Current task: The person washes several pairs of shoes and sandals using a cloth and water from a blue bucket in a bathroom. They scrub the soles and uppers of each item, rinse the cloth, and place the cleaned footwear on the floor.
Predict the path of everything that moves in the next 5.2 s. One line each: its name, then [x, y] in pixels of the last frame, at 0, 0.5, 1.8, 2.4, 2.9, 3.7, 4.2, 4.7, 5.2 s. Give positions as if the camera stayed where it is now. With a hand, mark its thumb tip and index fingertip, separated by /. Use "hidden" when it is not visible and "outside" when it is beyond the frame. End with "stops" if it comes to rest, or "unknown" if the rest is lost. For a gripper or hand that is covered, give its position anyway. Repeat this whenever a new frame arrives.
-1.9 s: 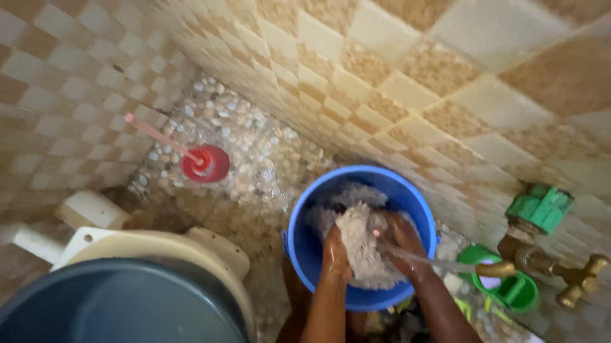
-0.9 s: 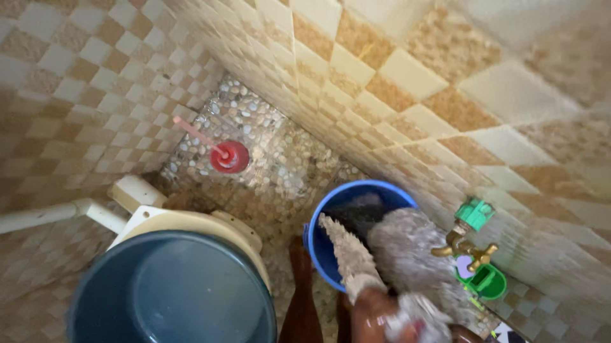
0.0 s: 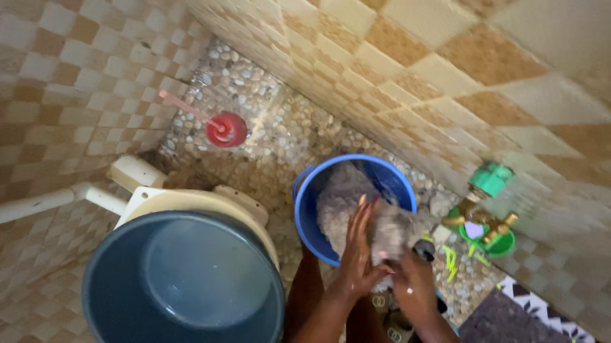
shaggy grey cloth mat: [363, 217] [361, 233] [356, 221] [366, 213] [356, 227] [353, 193] [390, 222] [383, 196] [394, 198]
left hand: [388, 262]/[362, 215] [357, 269]/[344, 259] [357, 187]/[351, 168] [344, 162]/[341, 166] [366, 208]/[369, 207] [337, 202]/[348, 200] [365, 187]/[378, 188] [370, 186]/[381, 185] [398, 193]/[407, 189]
right hand: [391, 264]/[392, 256] [366, 258]/[361, 270] [384, 250]/[373, 222] [390, 229]/[403, 193] [386, 202]/[380, 198] [368, 203]/[384, 181] [403, 253]/[421, 234] [396, 251]/[419, 215] [427, 270]/[427, 245]

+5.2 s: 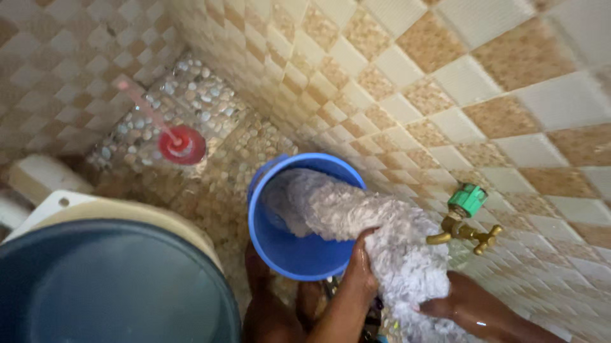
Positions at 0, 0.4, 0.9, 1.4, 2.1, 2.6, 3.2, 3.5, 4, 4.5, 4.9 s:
shaggy grey cloth mat: [377, 235] [383, 255] [361, 256] [355, 236] [375, 246] [353, 230] [367, 252] [366, 264] [345, 244] [351, 251] [351, 281]
left hand: [381, 230]/[386, 225] [386, 242]/[393, 240] [346, 229]/[353, 227] [359, 239]/[364, 238] [354, 257]/[358, 254] [378, 259]/[379, 252] [338, 276]/[343, 273] [350, 267]/[356, 264] [358, 276]/[362, 273] [351, 271]/[355, 266] [287, 267]/[293, 259]
right hand: [419, 311]/[414, 283] [371, 300]/[372, 276] [376, 266]/[382, 251] [393, 279]/[388, 272] [360, 273]/[362, 266] [343, 275]/[348, 267] [398, 288]/[399, 273] [404, 283]/[405, 270] [386, 233]/[390, 225] [390, 252]/[390, 247] [395, 302]/[381, 294]

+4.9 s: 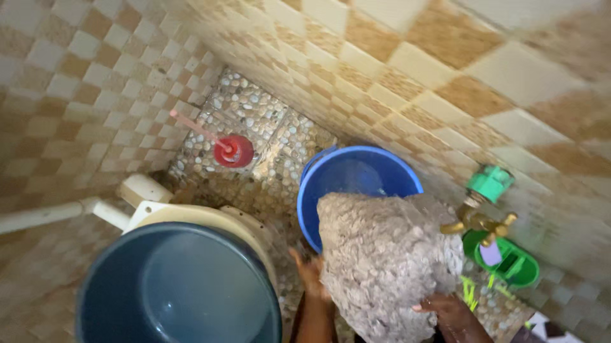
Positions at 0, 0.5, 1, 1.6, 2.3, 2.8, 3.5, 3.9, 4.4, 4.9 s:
shaggy grey cloth mat: [387, 259] [381, 269] [381, 247] [405, 257] [416, 266] [412, 281] [429, 326] outside [541, 318] outside
left hand: [327, 242]/[331, 237] [359, 253]/[361, 249] [376, 232]/[362, 223] [437, 251]/[389, 205] [411, 234]/[398, 224] [402, 235]/[396, 231] [408, 298]/[386, 287] outside/[432, 317] outside outside
right hand: [430, 280]/[416, 276] [470, 266]/[426, 255] [395, 256]/[389, 240] [415, 237]/[400, 235] [419, 269]/[432, 244] [410, 231]/[412, 232] [440, 270]/[425, 268] [502, 302]/[467, 284] outside/[559, 310] unknown

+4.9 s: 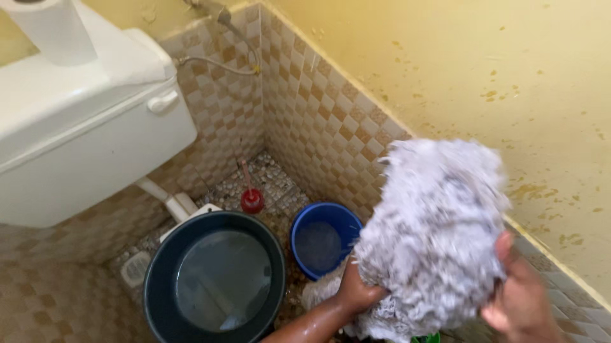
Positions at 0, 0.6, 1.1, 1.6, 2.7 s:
shaggy grey cloth mat: [434, 238] [348, 265] [267, 217] [199, 247] [245, 249]
brass tap handle: [410, 202] [410, 202] [410, 202] [410, 202] [419, 230]
left hand: [396, 283]/[385, 245] [331, 233]/[306, 258] [217, 221]/[200, 238] [206, 259]/[201, 269] [351, 260]/[352, 257]
right hand: [493, 240]/[460, 229] [382, 290]/[381, 272] [307, 244]/[310, 233] [238, 293]/[242, 268] [411, 237]/[422, 227]

